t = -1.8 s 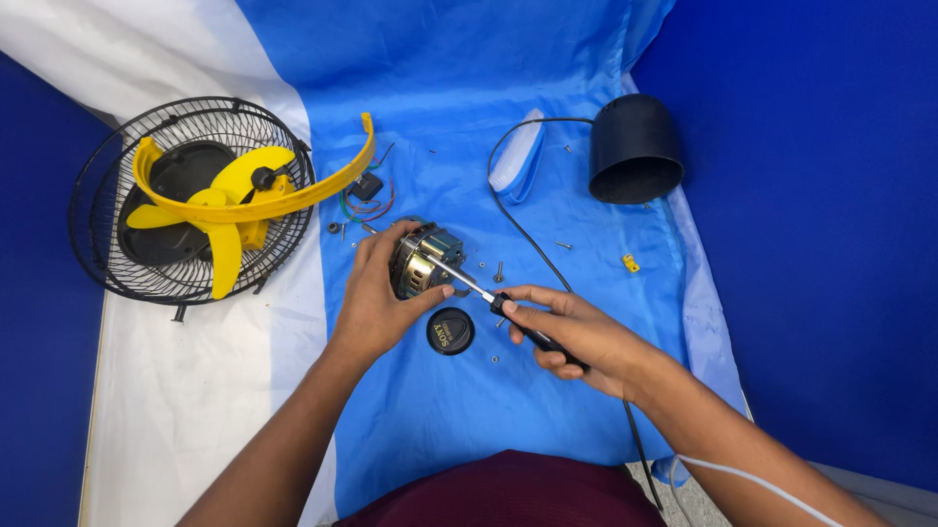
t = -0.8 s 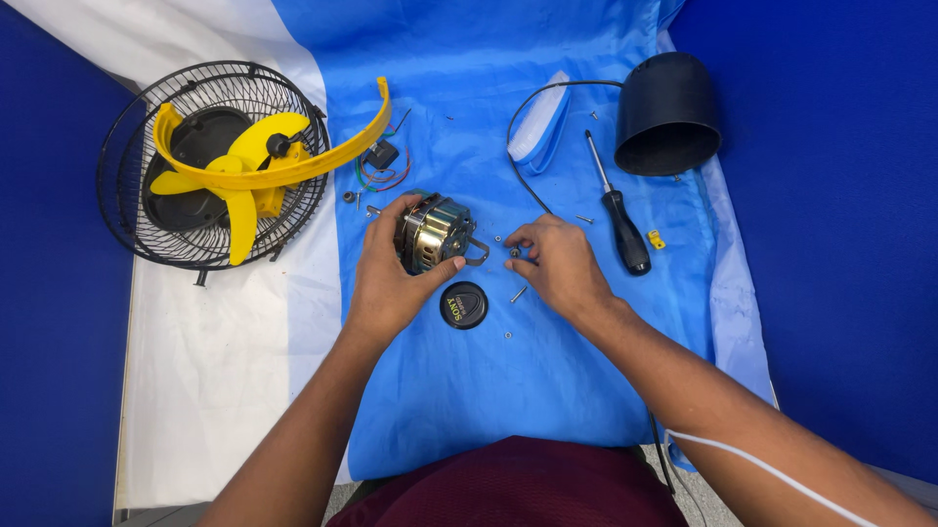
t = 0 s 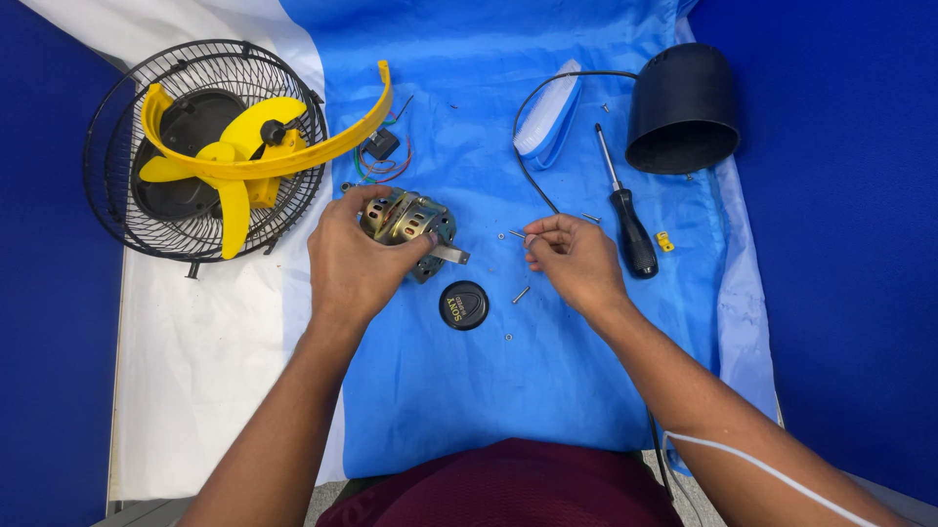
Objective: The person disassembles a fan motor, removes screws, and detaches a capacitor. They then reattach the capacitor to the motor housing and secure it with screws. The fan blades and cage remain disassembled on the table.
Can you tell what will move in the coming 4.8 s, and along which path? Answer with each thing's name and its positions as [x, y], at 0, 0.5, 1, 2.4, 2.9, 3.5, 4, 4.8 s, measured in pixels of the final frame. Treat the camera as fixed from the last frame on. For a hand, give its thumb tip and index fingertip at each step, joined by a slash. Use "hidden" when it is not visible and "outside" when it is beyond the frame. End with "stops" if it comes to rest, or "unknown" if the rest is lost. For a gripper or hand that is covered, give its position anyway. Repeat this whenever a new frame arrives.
metal fan motor: [409, 231] [385, 225] [349, 176] [430, 250] [443, 245] [431, 238] [406, 74] [471, 91]
long silver bolt: [520, 294] [520, 294] [520, 294] [533, 247] [520, 225] [502, 210] [545, 77] [562, 74]
left hand: [432, 240]/[387, 199] [389, 230]/[332, 194] [312, 178]/[320, 172] [454, 278]/[403, 215] [470, 286]/[439, 191] [443, 273]/[400, 209] [335, 36]/[413, 24] [414, 15]/[488, 40]
right hand: [527, 240]/[527, 235] [539, 237]/[534, 229] [526, 278]/[515, 260] [535, 251]/[531, 248] [528, 221]/[519, 215] [520, 209]/[507, 209] [571, 75]/[546, 75] [585, 86]/[570, 80]

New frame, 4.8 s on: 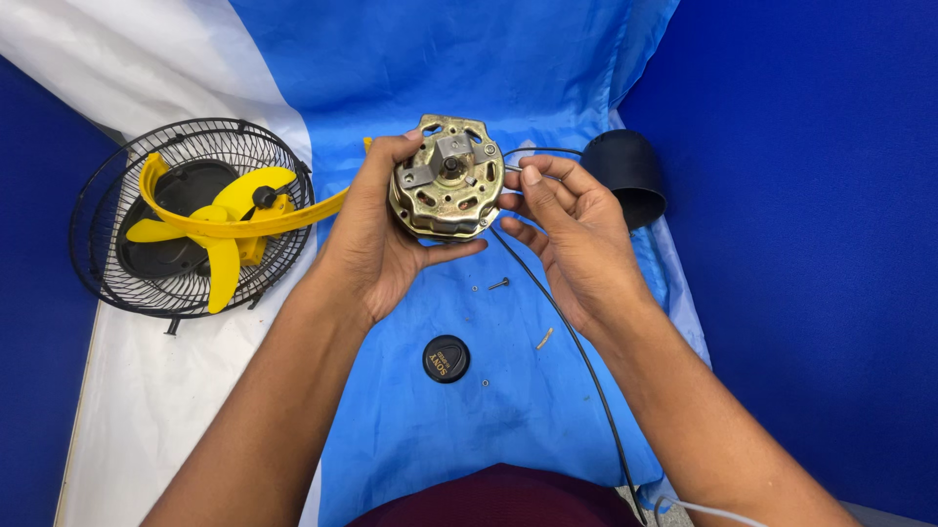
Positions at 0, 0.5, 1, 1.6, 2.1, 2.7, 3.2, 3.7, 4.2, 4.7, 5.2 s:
metal fan motor: [447, 179] [464, 216] [460, 237] [471, 281] [423, 326] [423, 325] [404, 329] [406, 327] [441, 314] [445, 321] [450, 316]
long silver bolt: [513, 168] [480, 151] [482, 188] [492, 240] [446, 312] [439, 314] [419, 322] [420, 321] [453, 305] stops
small silver nut: [475, 288] [475, 288] [475, 288] [475, 288] [475, 288] [475, 288] [475, 288] [472, 290] [468, 277] [442, 279] [452, 279]
left hand: [406, 128]/[458, 143] [468, 179]/[453, 153] [480, 222]/[466, 178] [498, 289]/[472, 226] [436, 359]/[433, 296] [448, 351]/[431, 298] [429, 352]/[401, 300] [432, 354]/[401, 306] [468, 343]/[441, 295] [449, 319]/[444, 294] [461, 323]/[451, 298]
right hand: [531, 175]/[521, 170] [499, 158]/[493, 153] [499, 193]/[492, 183] [500, 254]/[480, 218] [448, 325]/[447, 302] [442, 320]/[442, 314] [480, 291]/[484, 272] [477, 295]/[483, 286] [473, 281]/[477, 277] [451, 286]/[448, 277] [456, 283]/[457, 282]

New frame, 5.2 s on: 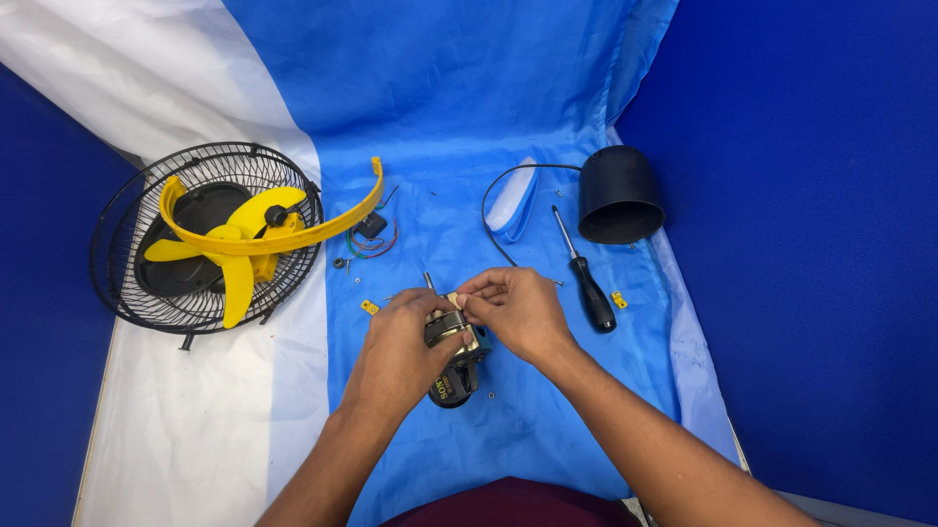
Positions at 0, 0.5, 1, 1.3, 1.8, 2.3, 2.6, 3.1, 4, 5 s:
small silver nut: [454, 299] [446, 308] [445, 307] [446, 307] [448, 307] [446, 309] [447, 309] hidden hidden [438, 309]
left hand: [463, 340]/[454, 314] [455, 335]/[445, 307] [450, 339]/[438, 310] [451, 338]/[439, 310] [451, 340]/[442, 301] [449, 341]/[444, 302] [454, 342]/[441, 306] [447, 330]/[431, 302] [448, 333]/[428, 312] [446, 334]/[430, 310]
right hand: [458, 299]/[459, 297] [454, 310]/[454, 303] [451, 308]/[451, 304] [447, 308]/[449, 310] [452, 309]/[457, 309] [448, 310]/[453, 311] [452, 311]/[447, 318] [451, 315]/[437, 300] [474, 318]/[462, 305] [445, 315]/[446, 304]

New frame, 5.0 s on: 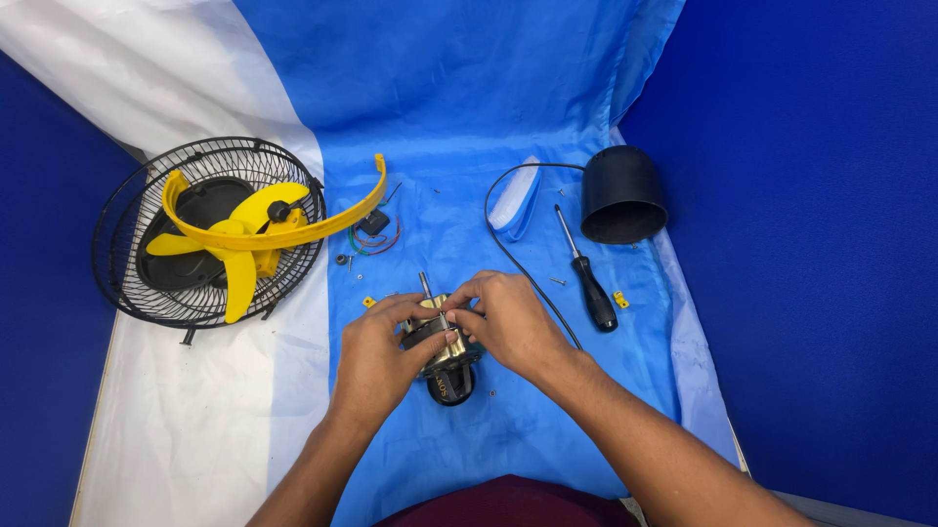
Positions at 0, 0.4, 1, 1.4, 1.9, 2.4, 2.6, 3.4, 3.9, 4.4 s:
metal fan motor: [441, 338] [440, 337] [443, 338] [443, 338] [444, 339] [442, 338] [441, 338] [445, 337] [442, 326] [446, 316]
long silver bolt: [444, 325] [446, 323] [449, 325] [447, 324] [447, 325] [445, 325] [443, 323] [447, 324] [448, 306] [451, 305]
left hand: [450, 336]/[434, 312] [452, 339]/[439, 313] [455, 339]/[439, 312] [454, 341]/[440, 313] [453, 341]/[436, 306] [451, 340]/[435, 307] [450, 338]/[433, 307] [456, 337]/[424, 289] [451, 323]/[432, 306] [440, 274]/[434, 281]
right hand: [449, 318]/[450, 307] [451, 308]/[450, 305] [453, 311]/[443, 303] [459, 312]/[455, 306] [454, 314]/[451, 313] [445, 311]/[447, 313] [449, 310]/[451, 308] [455, 314]/[447, 305] [448, 278]/[430, 259] [444, 268]/[437, 281]

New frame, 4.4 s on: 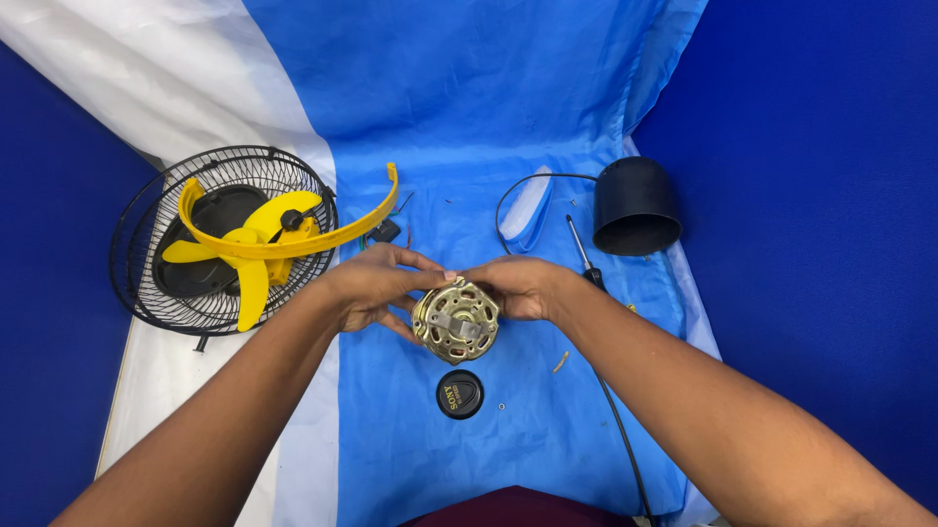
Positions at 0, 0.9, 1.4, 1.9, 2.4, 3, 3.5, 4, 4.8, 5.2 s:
black-handled screwdriver: [592, 274] [592, 274] [592, 274] [592, 274] [592, 274] [592, 274] [588, 273] [525, 340] [527, 350] [522, 357]
long silver bolt: [461, 309] [468, 308] [462, 309] [467, 311] [465, 311] [459, 311] [449, 295] stops
left hand: [451, 278]/[445, 285] [464, 325]/[464, 298] [457, 322]/[456, 296] [463, 326]/[460, 298] [460, 326]/[458, 295] [454, 326]/[457, 298] [448, 303]/[437, 282] [450, 294]/[434, 276] stops
right hand: [455, 274]/[447, 287] [472, 287]/[487, 267] [470, 289]/[475, 272] [474, 291]/[481, 275] [473, 297]/[479, 276] [463, 295]/[487, 275] [582, 288]/[600, 268] [526, 358]/[522, 322] [528, 371]/[520, 336] [524, 374]/[515, 339]

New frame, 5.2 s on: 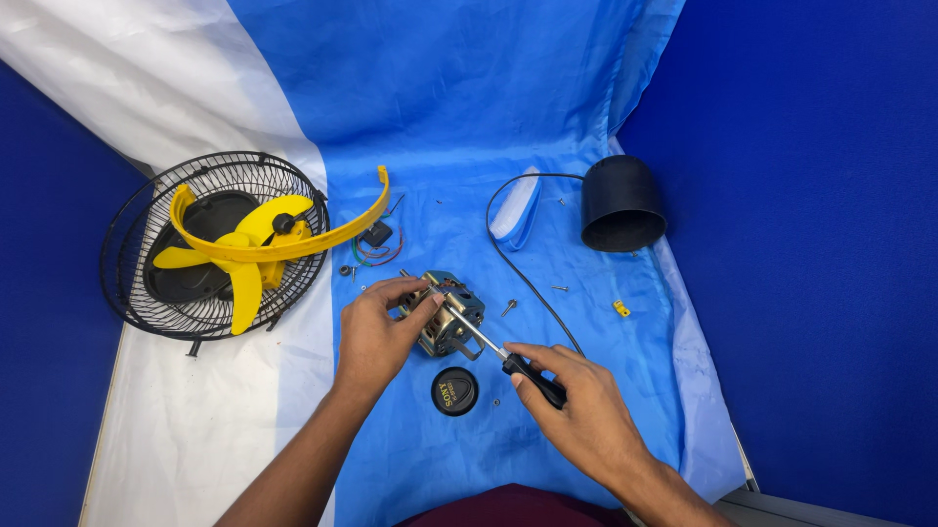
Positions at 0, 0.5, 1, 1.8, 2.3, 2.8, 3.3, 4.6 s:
black-handled screwdriver: [513, 363] [510, 359] [513, 361] [522, 348] [526, 342] [529, 341] [526, 338] [539, 343]
right hand: [516, 379]/[506, 343] [514, 374]/[520, 346] [516, 383]/[525, 393] [532, 369]/[540, 366] [536, 364]/[545, 353] [543, 356]/[551, 353] [540, 360]/[550, 364] [561, 349]/[563, 368]

